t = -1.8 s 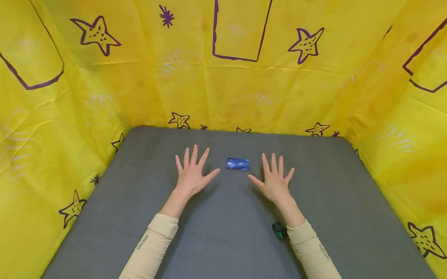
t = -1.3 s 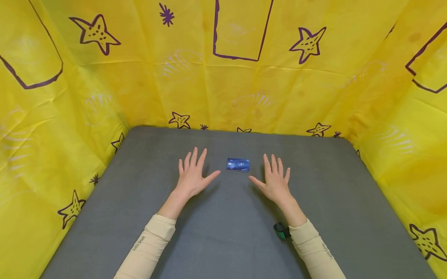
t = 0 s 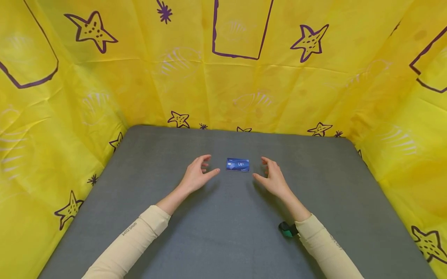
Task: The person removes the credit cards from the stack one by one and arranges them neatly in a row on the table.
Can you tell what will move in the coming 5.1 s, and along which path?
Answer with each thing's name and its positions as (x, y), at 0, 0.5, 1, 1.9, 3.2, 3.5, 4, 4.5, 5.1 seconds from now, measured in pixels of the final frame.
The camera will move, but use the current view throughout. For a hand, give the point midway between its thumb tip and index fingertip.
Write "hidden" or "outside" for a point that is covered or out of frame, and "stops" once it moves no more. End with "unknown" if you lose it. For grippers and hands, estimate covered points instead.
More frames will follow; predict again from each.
left hand: (212, 164) (215, 167) (219, 168) (226, 166) stops
right hand: (256, 167) (253, 168) (250, 168) (245, 167) stops

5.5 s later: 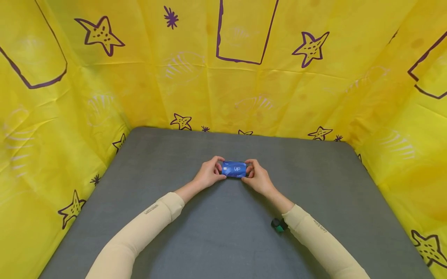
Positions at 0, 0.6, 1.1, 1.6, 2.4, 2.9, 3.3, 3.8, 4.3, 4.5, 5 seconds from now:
blue credit card: (234, 169) (226, 173) (216, 179) (207, 184) (186, 190) (174, 194) (167, 197) stops
left hand: (222, 170) (214, 175) (204, 180) (194, 185) (173, 192) (161, 196) (154, 199) stops
right hand: (241, 172) (233, 176) (225, 181) (215, 187) (195, 193) (182, 197) (175, 200) stops

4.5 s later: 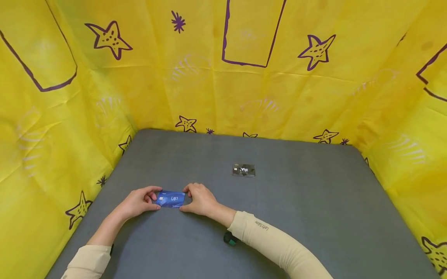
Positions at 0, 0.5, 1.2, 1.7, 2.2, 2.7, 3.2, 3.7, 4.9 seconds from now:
left hand: (157, 200) (157, 200) (173, 200) (191, 200) (207, 197) (218, 196) (227, 191) (234, 182) (233, 170)
right hand: (178, 202) (179, 203) (186, 200) (201, 198) (215, 198) (227, 196) (242, 191) (252, 184) (252, 170)

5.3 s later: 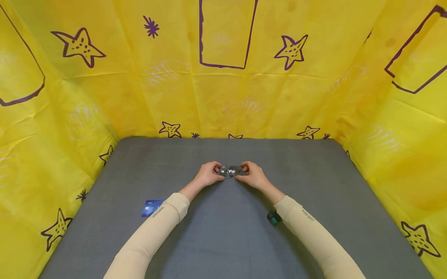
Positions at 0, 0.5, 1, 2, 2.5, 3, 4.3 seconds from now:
black VIP credit card: (231, 171) (231, 171) (231, 171) (230, 171) (231, 172) (228, 175) (213, 192)
left hand: (220, 173) (220, 173) (220, 173) (219, 172) (220, 172) (218, 176) (201, 194)
right hand: (237, 172) (236, 173) (236, 173) (236, 173) (238, 174) (236, 177) (221, 195)

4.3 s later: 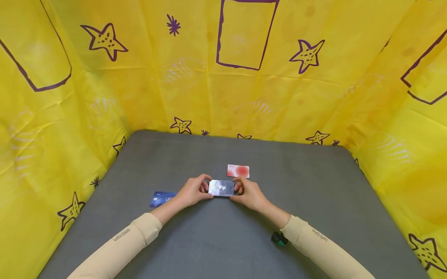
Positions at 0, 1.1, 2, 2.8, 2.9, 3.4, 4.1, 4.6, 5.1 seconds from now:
black VIP credit card: (221, 188) (207, 198) (196, 200) stops
left hand: (210, 190) (194, 200) (182, 201) (180, 201) (180, 202) (180, 202) (193, 201) (203, 197) (212, 193)
right hand: (229, 192) (215, 201) (203, 203) (201, 204) (201, 204) (202, 203) (210, 202) (219, 200) (227, 197)

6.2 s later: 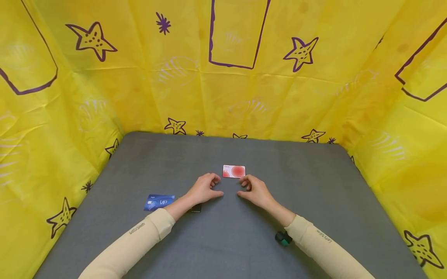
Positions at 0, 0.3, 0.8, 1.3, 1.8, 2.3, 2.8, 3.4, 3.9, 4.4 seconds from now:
left hand: (219, 189) (219, 186) (222, 181) (222, 176) (223, 174) stops
right hand: (237, 189) (240, 186) (242, 181) (242, 177) (241, 175) stops

